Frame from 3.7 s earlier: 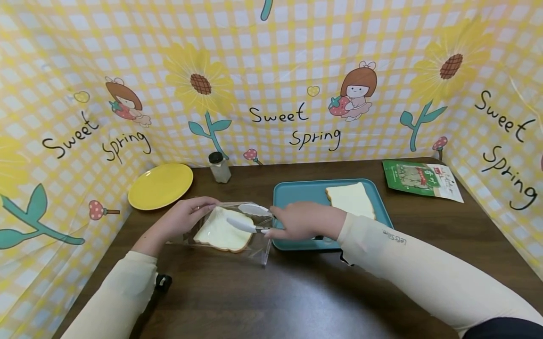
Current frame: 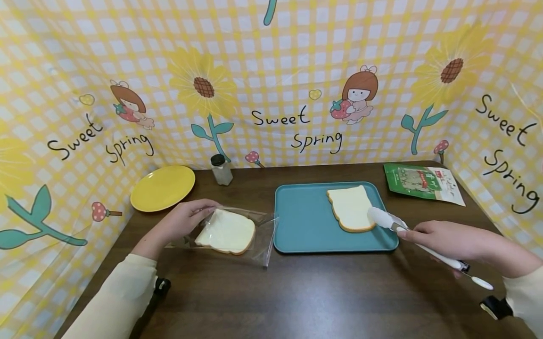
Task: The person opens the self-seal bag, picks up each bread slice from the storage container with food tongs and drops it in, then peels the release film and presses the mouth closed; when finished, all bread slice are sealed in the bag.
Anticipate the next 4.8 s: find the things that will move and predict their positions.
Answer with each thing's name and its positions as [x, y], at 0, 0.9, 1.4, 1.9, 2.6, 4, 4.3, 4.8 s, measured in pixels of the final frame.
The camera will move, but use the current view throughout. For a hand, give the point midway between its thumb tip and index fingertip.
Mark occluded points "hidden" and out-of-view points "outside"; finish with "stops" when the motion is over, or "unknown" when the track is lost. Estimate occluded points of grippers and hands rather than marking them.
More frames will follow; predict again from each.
white and steel food tongs: [422, 242] [416, 246] [418, 246] [423, 247] [423, 251] [409, 272] [405, 277] [391, 277]
white bread slice: [351, 208] [351, 208] [351, 207] [352, 207] [346, 204] [316, 222] [305, 229] [292, 239]
right hand: [394, 239] [390, 242] [390, 243] [393, 242] [394, 245] [383, 266] [373, 268] [358, 270]

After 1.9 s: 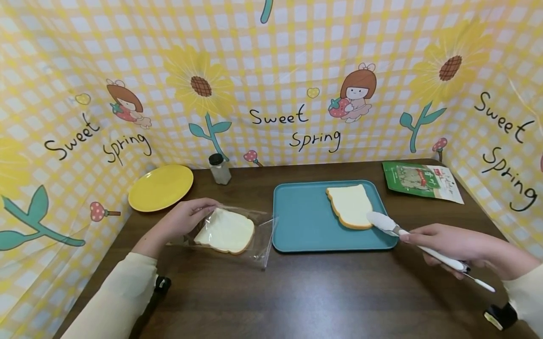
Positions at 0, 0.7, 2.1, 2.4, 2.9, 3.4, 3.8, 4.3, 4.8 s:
white and steel food tongs: [422, 246] [422, 250] [407, 271] [403, 275] [389, 276] [375, 276] [375, 273] [373, 279] [363, 273]
white bread slice: [350, 206] [345, 203] [315, 222] [303, 228] [291, 239] [278, 248] [280, 246] [275, 256] [267, 254]
right hand: [391, 241] [392, 244] [381, 265] [371, 267] [357, 269] [345, 273] [344, 268] [344, 276] [338, 272]

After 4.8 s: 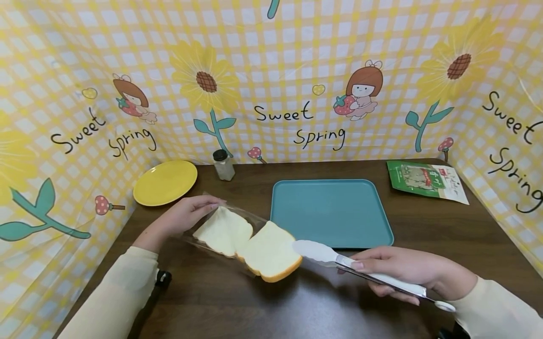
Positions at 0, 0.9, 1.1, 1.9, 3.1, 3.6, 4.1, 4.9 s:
white and steel food tongs: [367, 271] [347, 260] [341, 259] [338, 255] [342, 253] [340, 249] [338, 248] [331, 246]
white bread slice: [270, 250] [259, 246] [255, 246] [255, 244] [261, 241] [258, 242] [256, 243] [252, 237]
left hand: [213, 204] [214, 207] [214, 207] [213, 206] [213, 206] [217, 214] stops
right hand: [341, 270] [326, 259] [320, 258] [314, 255] [314, 247] [316, 248] [314, 248] [308, 243]

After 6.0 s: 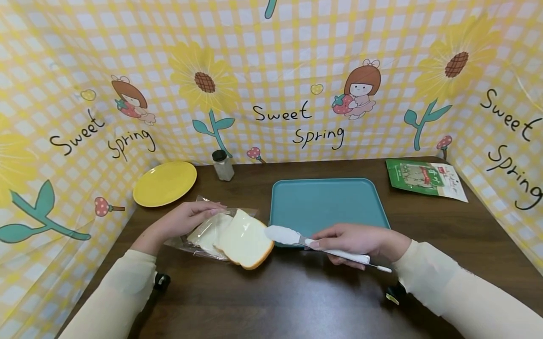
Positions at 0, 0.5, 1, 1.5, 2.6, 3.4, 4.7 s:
white and steel food tongs: [322, 248] [327, 239] [323, 239] [313, 239] [304, 245] [295, 253] [289, 249]
white bread slice: [245, 239] [248, 243] [243, 249] [238, 240] [232, 236] [225, 238] [220, 237]
right hand: [300, 246] [307, 240] [303, 240] [295, 238] [281, 240] [272, 248] [270, 248]

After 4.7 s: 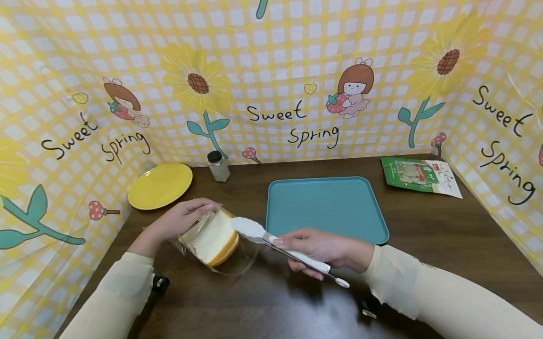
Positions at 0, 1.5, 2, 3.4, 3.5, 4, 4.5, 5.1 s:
white and steel food tongs: [284, 249] [293, 251] [287, 255] [283, 252] [283, 252] [278, 252] [276, 249] [285, 237]
white bread slice: [201, 238] [206, 243] [207, 244] [207, 244] [207, 244] [206, 244] [208, 246] [216, 245]
white bread slice: [216, 238] [220, 240] [219, 240] [216, 236] [217, 235] [214, 236] [215, 234] [223, 229]
right hand: [266, 248] [271, 248] [266, 253] [260, 245] [262, 247] [255, 248] [255, 248] [263, 230]

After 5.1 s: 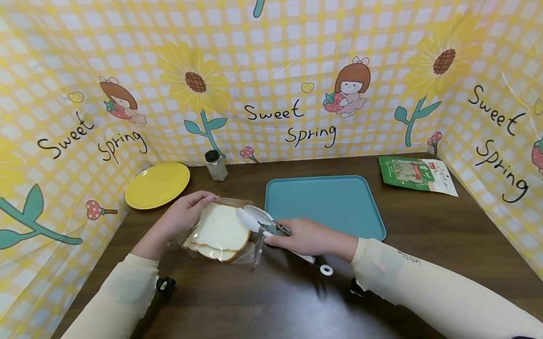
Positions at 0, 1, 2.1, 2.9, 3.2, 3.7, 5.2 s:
white and steel food tongs: [283, 235] [291, 234] [374, 204] [417, 216] [421, 222] [421, 227] [419, 231]
right hand: [261, 229] [272, 230] [356, 194] [402, 207] [408, 216] [407, 226] [287, 258]

